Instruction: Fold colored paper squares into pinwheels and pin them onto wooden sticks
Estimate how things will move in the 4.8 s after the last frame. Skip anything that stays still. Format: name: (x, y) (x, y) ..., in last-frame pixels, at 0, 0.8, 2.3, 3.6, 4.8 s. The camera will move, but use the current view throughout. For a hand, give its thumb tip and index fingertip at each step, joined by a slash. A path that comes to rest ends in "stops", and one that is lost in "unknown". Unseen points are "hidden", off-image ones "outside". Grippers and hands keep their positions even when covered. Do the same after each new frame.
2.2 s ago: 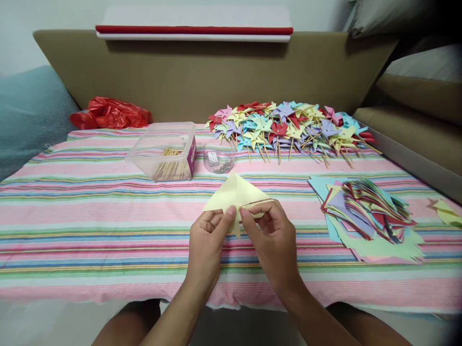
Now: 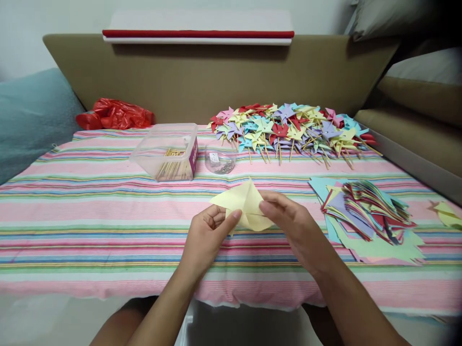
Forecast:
yellow paper pinwheel: (244, 206) (254, 205) (237, 202) (235, 201) (256, 208)
left hand: (243, 211)/(238, 221) (248, 218)/(243, 209) (236, 206)/(236, 214) (234, 204)/(235, 212) (239, 204)/(250, 208)
right hand: (258, 204)/(255, 195) (252, 210)/(248, 201) (247, 211)/(246, 215) (246, 211)/(265, 197) (257, 211)/(253, 204)

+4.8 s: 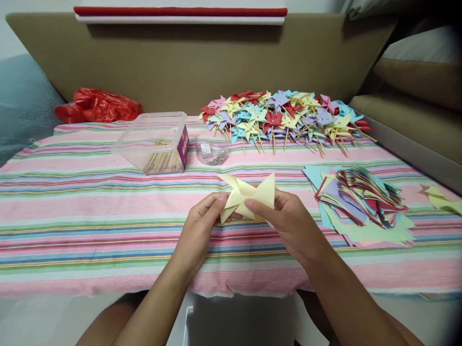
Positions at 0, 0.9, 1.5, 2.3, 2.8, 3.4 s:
yellow paper pinwheel: (245, 197) (245, 191) (222, 194) (224, 194) (232, 194) (234, 194)
left hand: (227, 193)/(240, 197) (242, 201)/(241, 195) (217, 190)/(222, 192) (227, 195)/(226, 202) (231, 199)/(231, 205) (235, 201)/(232, 206)
right hand: (246, 199)/(243, 194) (244, 192)/(241, 187) (241, 198)/(249, 183) (238, 203)/(236, 204) (238, 202)/(240, 205) (237, 202)/(240, 207)

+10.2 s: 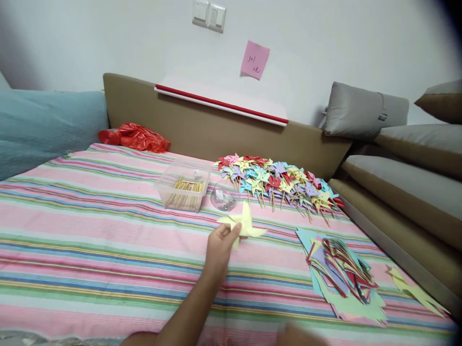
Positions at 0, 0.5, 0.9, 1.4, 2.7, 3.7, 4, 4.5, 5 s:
yellow paper pinwheel: (242, 224) (198, 199) (206, 201) (207, 201) (247, 216) (257, 227) (258, 229) (261, 230) (263, 231)
left hand: (242, 224)/(240, 230) (196, 198)/(197, 195) (202, 200)/(205, 196) (203, 200)/(206, 197) (250, 216)/(246, 221) (258, 230)/(256, 239) (259, 231)/(258, 238) (264, 234)/(259, 240) (265, 237)/(265, 237)

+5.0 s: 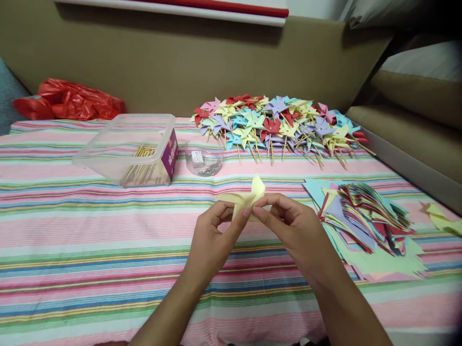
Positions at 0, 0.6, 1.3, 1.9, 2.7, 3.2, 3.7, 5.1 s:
yellow paper pinwheel: (247, 200) (252, 204) (253, 211) (252, 211) (252, 208) (256, 205) stops
left hand: (249, 210)/(251, 208) (249, 212)/(248, 213) (248, 214)/(253, 211) (242, 214)/(249, 210) (246, 212)/(242, 218) (242, 203)/(244, 210) (250, 213)/(250, 213) (251, 216)/(250, 222)

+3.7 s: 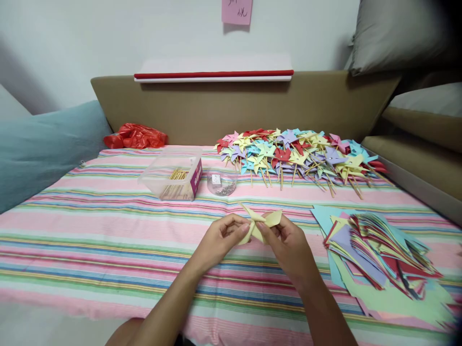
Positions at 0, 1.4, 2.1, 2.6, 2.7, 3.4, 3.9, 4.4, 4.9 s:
yellow paper pinwheel: (258, 223) (257, 223) (272, 216) (280, 215) (281, 214) (280, 206) (290, 216) (276, 231) (250, 238)
wooden stick: hidden hidden hidden hidden hidden (172, 147) (222, 230) (240, 221) (247, 227)
small metal pin: hidden hidden (272, 215) (280, 215) (281, 214) (280, 206) (272, 211) (262, 218) (245, 230)
left hand: (250, 226)/(253, 227) (252, 229)/(252, 235) (182, 158)/(183, 164) unknown
right hand: (258, 221)/(259, 227) (258, 224)/(259, 229) (274, 215)/(272, 217) (284, 213)/(277, 212) (285, 213)/(278, 212) (284, 206)/(281, 203) (293, 223)/(287, 214) (277, 224)/(275, 229) (259, 231)/(253, 232)

